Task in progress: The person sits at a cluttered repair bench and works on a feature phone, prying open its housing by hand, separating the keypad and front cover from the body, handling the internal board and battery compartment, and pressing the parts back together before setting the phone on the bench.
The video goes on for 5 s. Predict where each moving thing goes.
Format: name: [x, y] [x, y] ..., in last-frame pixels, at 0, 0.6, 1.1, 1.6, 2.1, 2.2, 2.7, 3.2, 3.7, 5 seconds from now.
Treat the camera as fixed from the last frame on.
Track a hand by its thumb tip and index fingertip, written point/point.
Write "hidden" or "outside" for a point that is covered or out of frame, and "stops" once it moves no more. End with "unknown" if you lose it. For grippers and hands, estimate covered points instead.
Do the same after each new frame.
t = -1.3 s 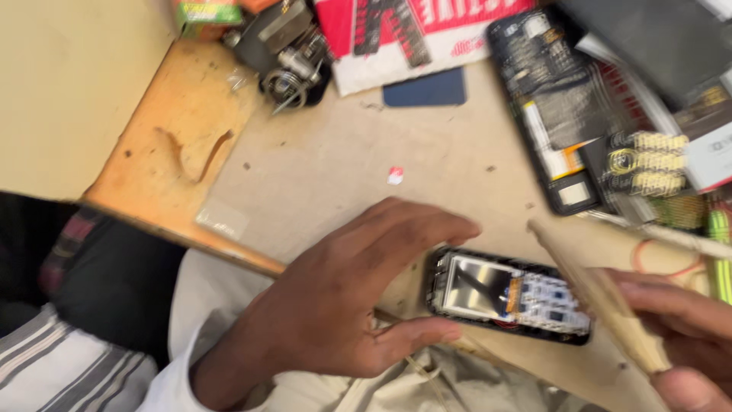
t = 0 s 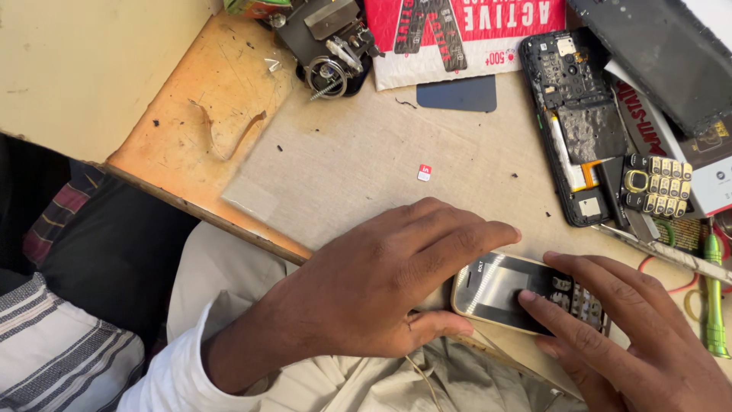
gold-rimmed phone front cover: [530, 298] [530, 296] [533, 295] [537, 297] [597, 300] [615, 300] [615, 303] [569, 299] [546, 304] [639, 316]
left hand: [470, 342]/[513, 231] [471, 340]/[513, 215] [472, 337]/[507, 227] [478, 334]/[508, 229] [498, 320]/[521, 217] [489, 304]/[509, 225] [507, 323]/[506, 240] [502, 333]/[497, 277] [483, 336]/[492, 275] [478, 347]/[502, 302]
right hand: [541, 346]/[522, 297] [538, 349]/[521, 302] [542, 347]/[545, 300] [545, 346]/[531, 299] [603, 344]/[572, 303] [618, 331]/[587, 301] [609, 341]/[586, 290] [580, 349]/[553, 303] [560, 364]/[579, 309] [610, 361]/[632, 322]

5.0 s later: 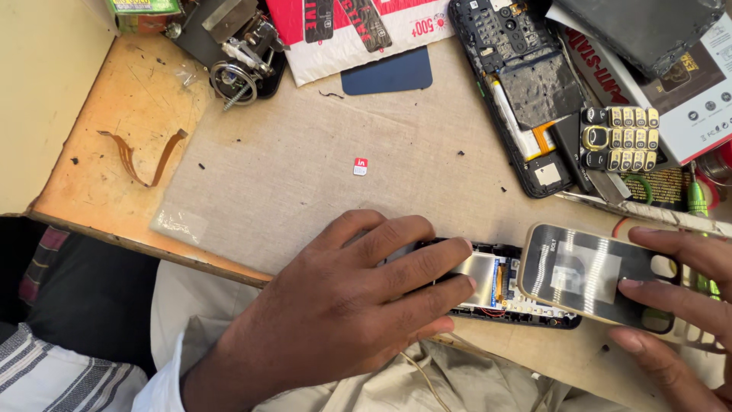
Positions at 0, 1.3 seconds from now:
gold-rimmed phone front cover: [618, 284] [630, 243]
left hand: [447, 339]/[465, 289] [439, 313]/[467, 221]

